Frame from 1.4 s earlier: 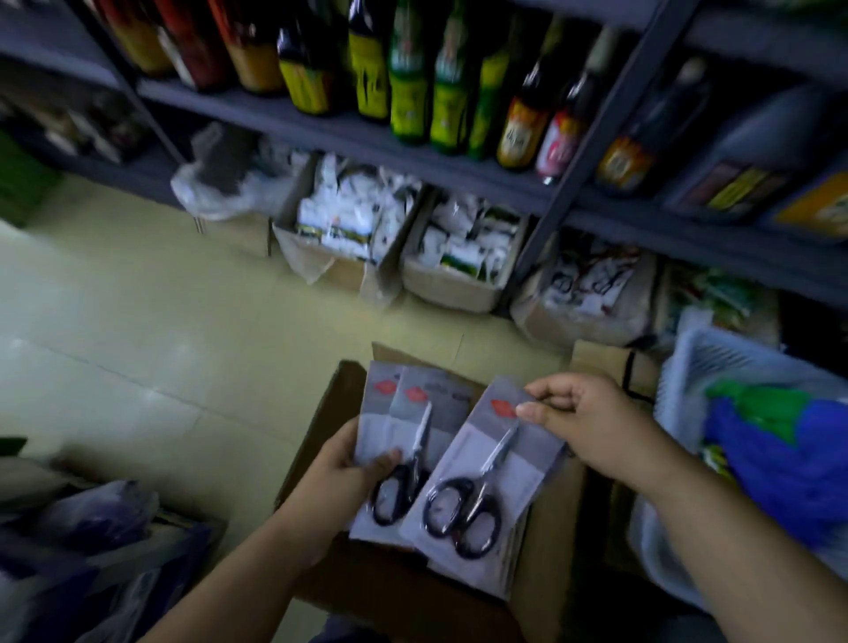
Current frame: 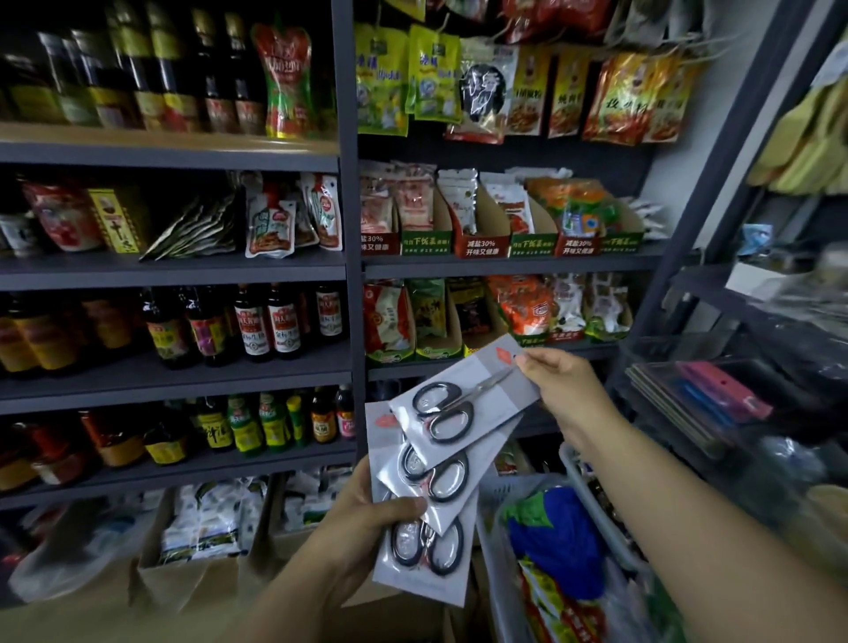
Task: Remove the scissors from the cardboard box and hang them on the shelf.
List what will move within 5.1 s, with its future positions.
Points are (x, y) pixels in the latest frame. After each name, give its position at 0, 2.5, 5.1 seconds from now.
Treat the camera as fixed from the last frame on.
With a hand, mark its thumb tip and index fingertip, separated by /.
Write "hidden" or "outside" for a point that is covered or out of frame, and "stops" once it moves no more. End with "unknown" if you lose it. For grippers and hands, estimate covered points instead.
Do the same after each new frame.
packaged black-handled scissors: (462, 399) outside outside
packaged black-handled scissors: (444, 471) outside outside
bunch of packaged scissors: (421, 544) outside outside
left hand: (430, 518)/(419, 455) outside outside
right hand: (516, 354)/(512, 353) outside outside

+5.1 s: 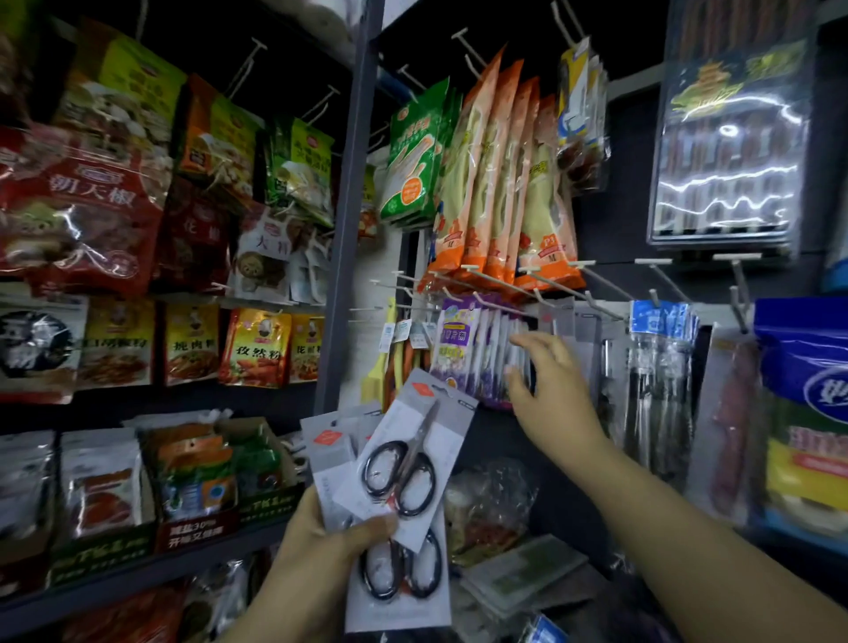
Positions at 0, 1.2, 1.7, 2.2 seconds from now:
packaged black-handled scissors: (405, 457) (495, 351) (530, 350) (564, 348)
bunch of packaged scissors: (395, 563) hidden hidden (353, 545)
right hand: (507, 365)/(510, 333) (551, 303)/(543, 302) unknown

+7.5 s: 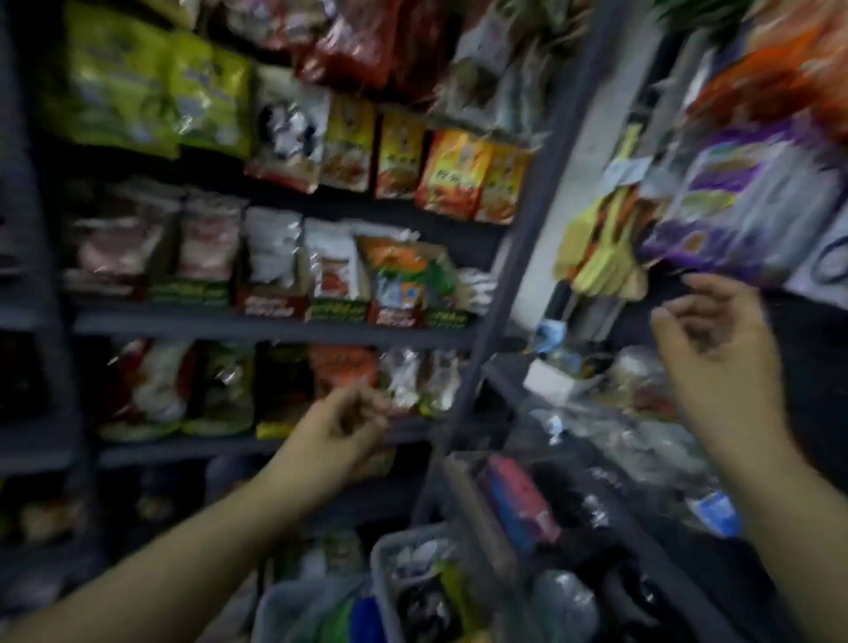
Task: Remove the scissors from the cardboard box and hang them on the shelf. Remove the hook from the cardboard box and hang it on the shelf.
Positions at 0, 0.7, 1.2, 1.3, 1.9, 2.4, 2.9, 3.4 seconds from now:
left hand: (393, 410)/(393, 406) outside outside outside outside outside outside outside
right hand: (652, 303)/(686, 277) outside outside outside outside outside outside outside

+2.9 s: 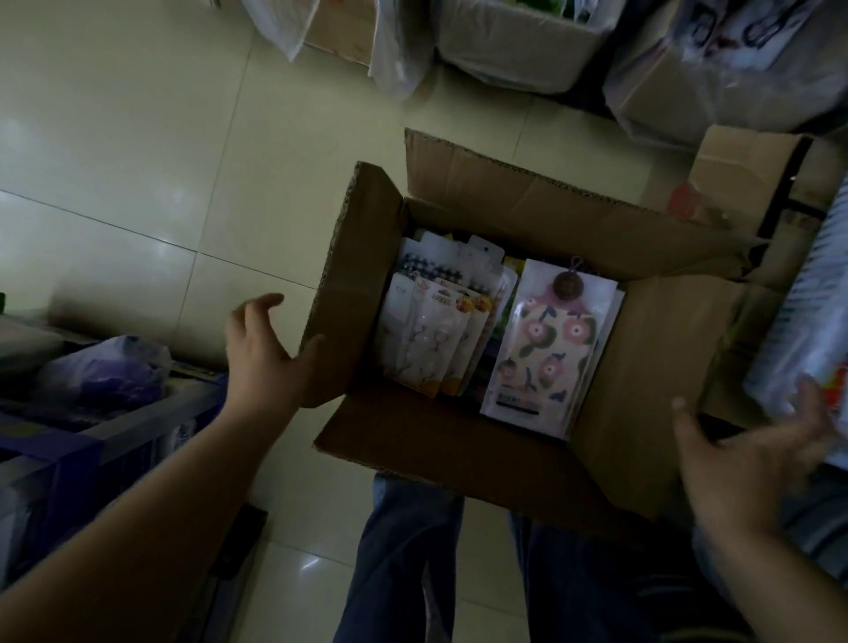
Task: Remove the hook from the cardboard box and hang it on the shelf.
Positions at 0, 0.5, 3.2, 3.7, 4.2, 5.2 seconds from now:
left hand: (319, 338)/(278, 291) (355, 315)/(340, 323) unknown
right hand: (678, 403)/(793, 387) (656, 409)/(658, 429) unknown

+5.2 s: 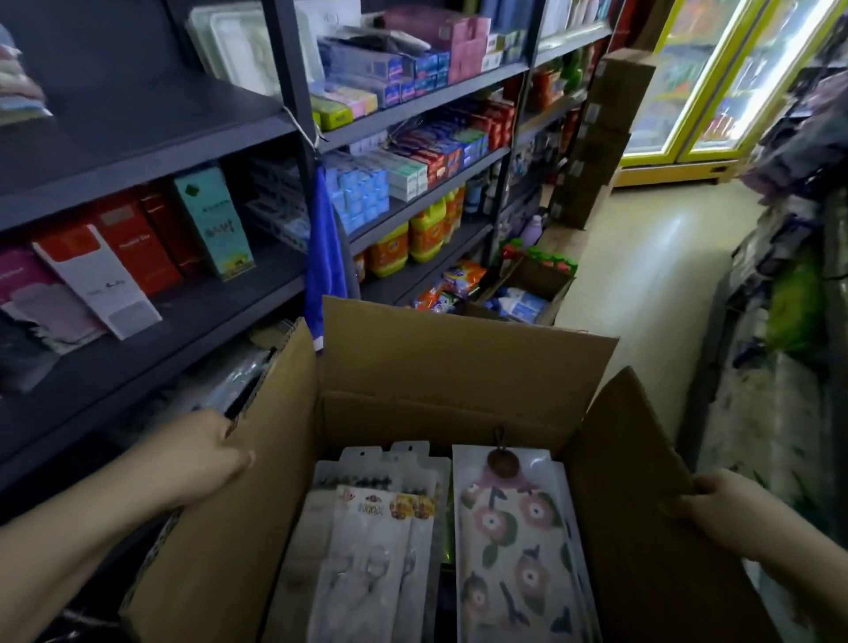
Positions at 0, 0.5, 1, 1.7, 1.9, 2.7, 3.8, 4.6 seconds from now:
open cardboard box: (450, 504) (531, 420) (505, 359) (466, 367) (463, 383) (452, 394) (439, 413) (439, 413)
white and yellow pack of adhesive hooks: (363, 567) (363, 567) (363, 567) (363, 567) (363, 567) (363, 567) (422, 453) (447, 429)
left hand: (260, 450)/(237, 466) (389, 383)/(374, 398) (390, 328)/(382, 337) (373, 360)/(362, 373) (376, 384)/(370, 397) (382, 404)/(383, 411) (411, 432)/(406, 423) (429, 421)/(409, 408)
right hand: (658, 501)/(669, 507) (679, 387)/(691, 396) (620, 333)/(628, 342) (550, 342)/(553, 350) (540, 357)/(541, 364) (511, 373)/(512, 379) (428, 416)/(429, 401) (448, 391)/(445, 383)

